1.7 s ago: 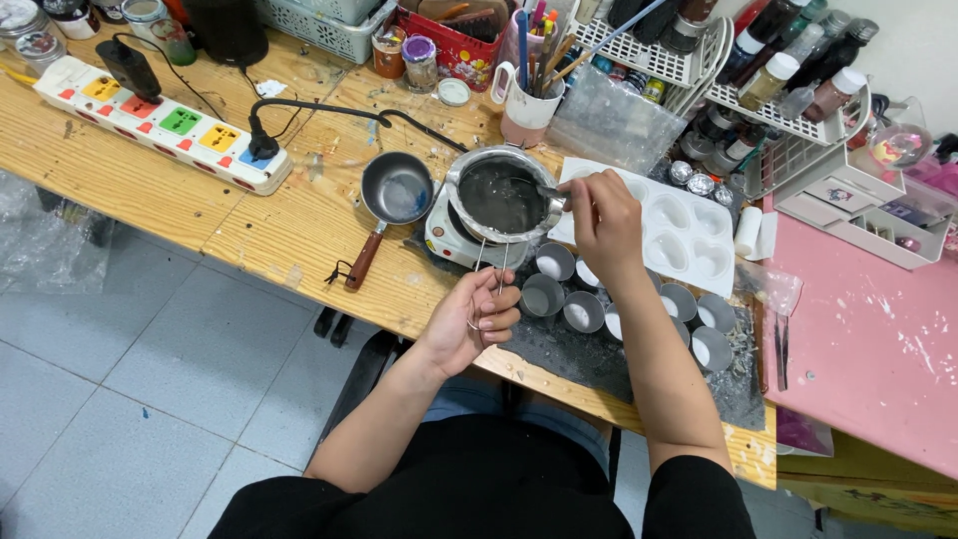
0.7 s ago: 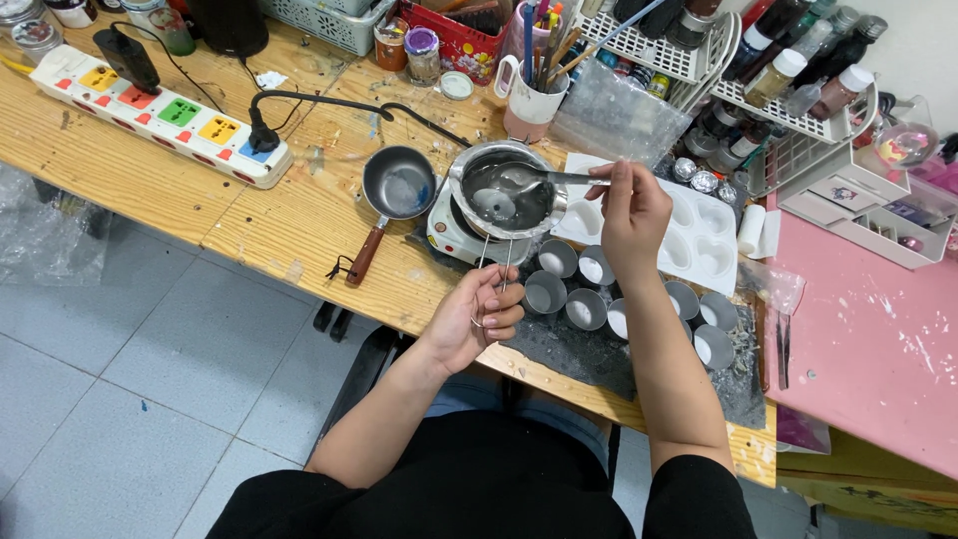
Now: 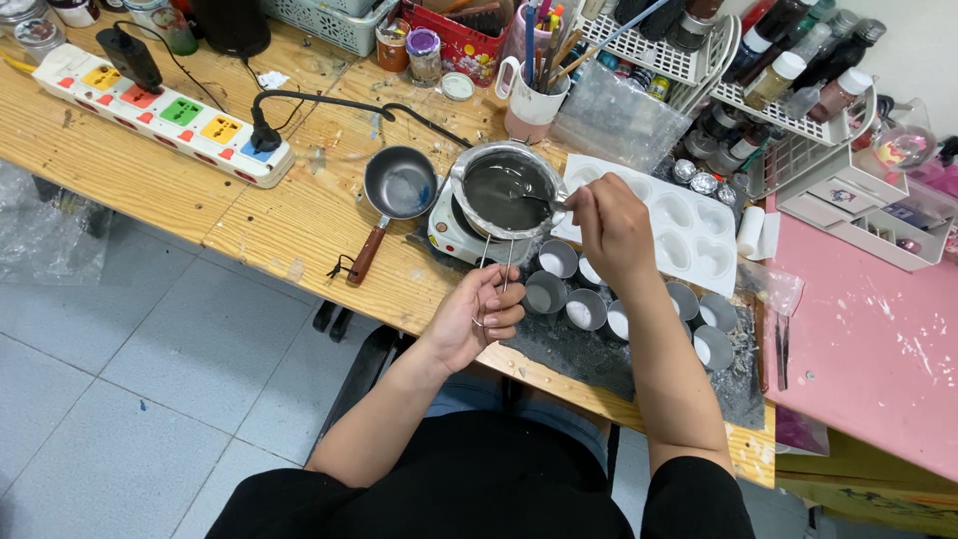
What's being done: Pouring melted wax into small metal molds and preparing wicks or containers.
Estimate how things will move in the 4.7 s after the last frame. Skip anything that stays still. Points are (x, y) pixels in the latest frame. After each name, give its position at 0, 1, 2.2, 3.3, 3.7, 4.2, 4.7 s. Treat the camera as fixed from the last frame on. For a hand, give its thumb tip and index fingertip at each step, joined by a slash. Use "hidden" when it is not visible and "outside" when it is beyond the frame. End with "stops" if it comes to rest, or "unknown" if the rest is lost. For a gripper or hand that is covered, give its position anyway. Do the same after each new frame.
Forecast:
right hand: (577, 191)/(574, 204) (587, 175)/(579, 185) (577, 178)/(570, 185) (618, 158)/(591, 175) (616, 160)/(590, 181) (623, 163)/(601, 181) (574, 190)/(572, 198)

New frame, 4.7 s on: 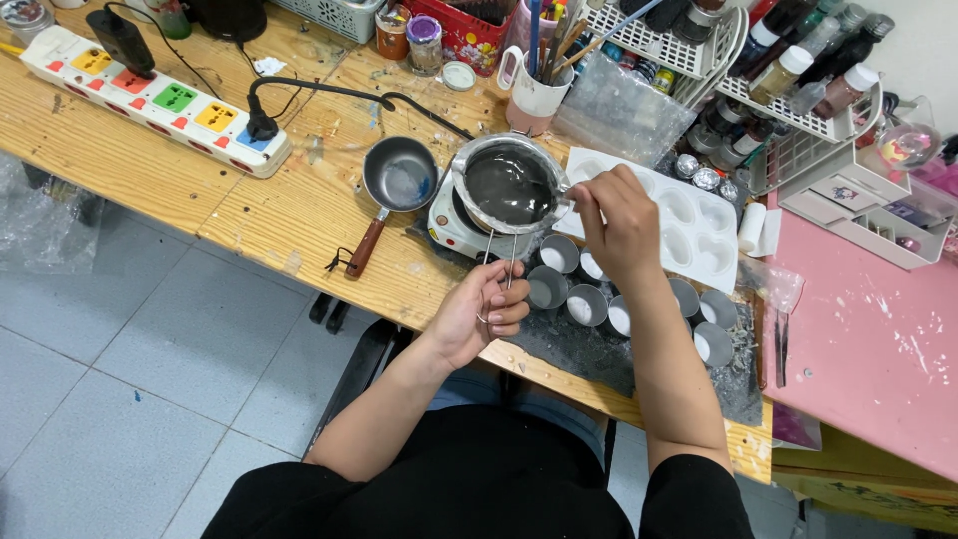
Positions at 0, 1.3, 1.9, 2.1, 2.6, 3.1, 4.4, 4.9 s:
metal spoon: (560, 196) (546, 196) (544, 208) (539, 213) (535, 220) (534, 222) (556, 197) (566, 194)
right hand: (579, 185)/(578, 193) (614, 167)/(587, 186) (599, 193)/(578, 212) (592, 202)/(572, 218) (582, 222)/(567, 234) (579, 233)/(567, 239) (638, 161)/(609, 184) (654, 161)/(625, 181)

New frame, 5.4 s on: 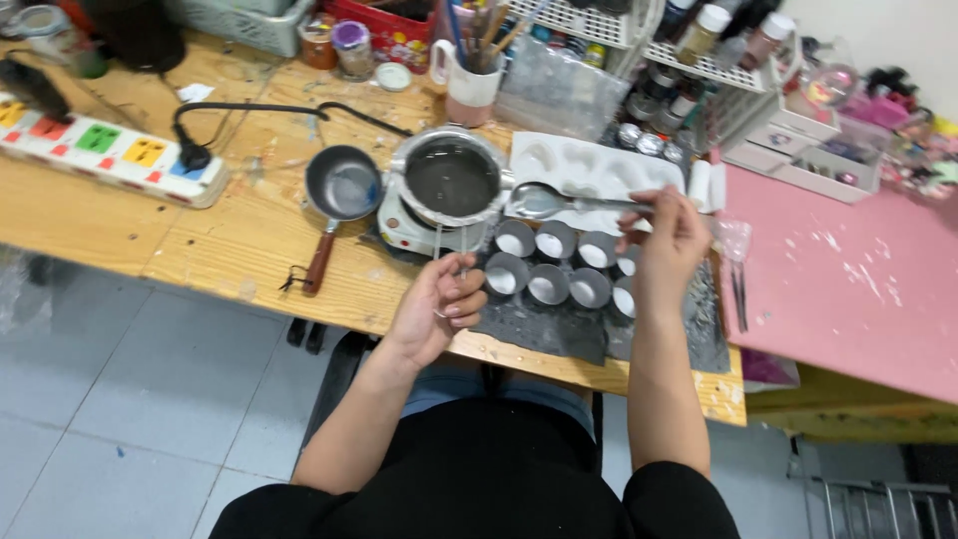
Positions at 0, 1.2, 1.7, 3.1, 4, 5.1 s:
metal spoon: (582, 202) (526, 181) (485, 200) (480, 209) (475, 215) (657, 236)
right hand: (671, 192)/(639, 201) (612, 192)/(591, 192) (530, 180)/(511, 192) (539, 219)/(521, 224) (525, 238)/(515, 241) (737, 261)/(709, 259)

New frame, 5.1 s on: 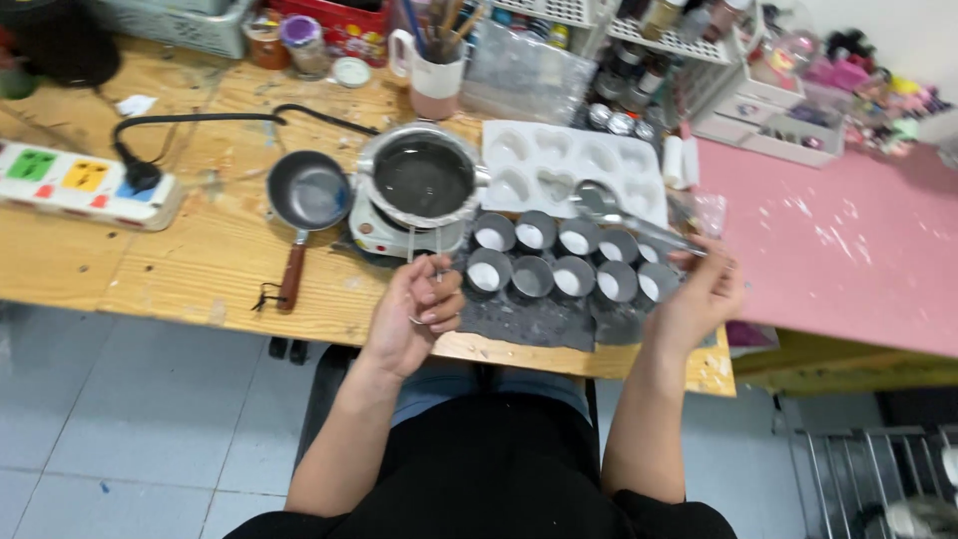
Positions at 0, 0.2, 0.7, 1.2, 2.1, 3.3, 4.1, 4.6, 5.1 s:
metal spoon: (635, 223) (743, 255) (673, 222) (468, 195) (475, 178) (475, 158) (457, 188) (470, 188) (462, 185)
left hand: (421, 259)/(442, 267) (421, 252)/(441, 263) (422, 257)/(442, 266) (427, 261)/(447, 275) (428, 257)/(446, 270) (376, 253)/(412, 251) (382, 254)/(413, 248) stops
right hand: (716, 243)/(688, 243) (812, 307)/(783, 296) (749, 262)/(725, 255) (494, 189)/(489, 195) (538, 168)/(522, 176) (537, 148)/(519, 159) (521, 162)/(500, 172) (541, 164)/(519, 179) (528, 184)/(511, 196)

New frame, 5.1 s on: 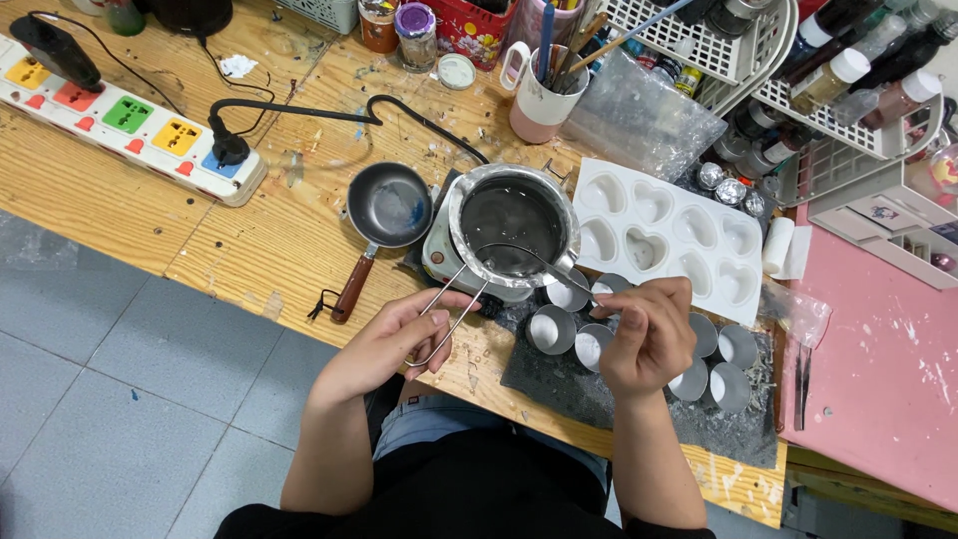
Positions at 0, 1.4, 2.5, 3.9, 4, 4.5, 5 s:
metal spoon: (551, 269) (549, 283) (578, 258) (837, 386) (800, 350) (557, 277) (539, 255)
left hand: (442, 314)/(475, 306) (442, 314)/(475, 308) (445, 320)/(477, 309) (443, 317)/(474, 307) (445, 316)/(476, 308) (446, 334)/(477, 315) (452, 323)/(478, 310)
right hand: (631, 297)/(604, 294) (619, 331)/(601, 321) (679, 258)/(644, 264) (900, 451)/(867, 425) (884, 438)/(846, 408) (583, 285)/(577, 283) (625, 256)/(592, 258)

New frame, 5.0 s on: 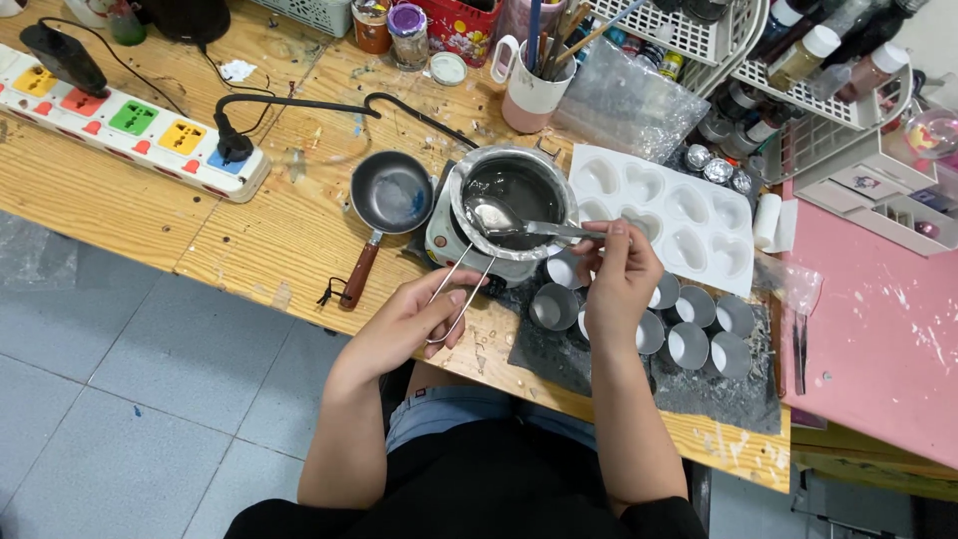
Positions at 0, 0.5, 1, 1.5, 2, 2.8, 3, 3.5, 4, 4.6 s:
metal spoon: (539, 228) (542, 236) (534, 244) (531, 246) (532, 247) (534, 247) (539, 237) (545, 239) (562, 246) (743, 313)
right hand: (620, 223)/(589, 229) (623, 248)/(591, 250) (595, 276)/(570, 269) (585, 284)/(563, 281) (585, 288)/(562, 283) (596, 285)/(567, 276) (622, 250)/(591, 251) (634, 244)/(603, 247) (653, 257)/(625, 258) (834, 369)/(801, 354)

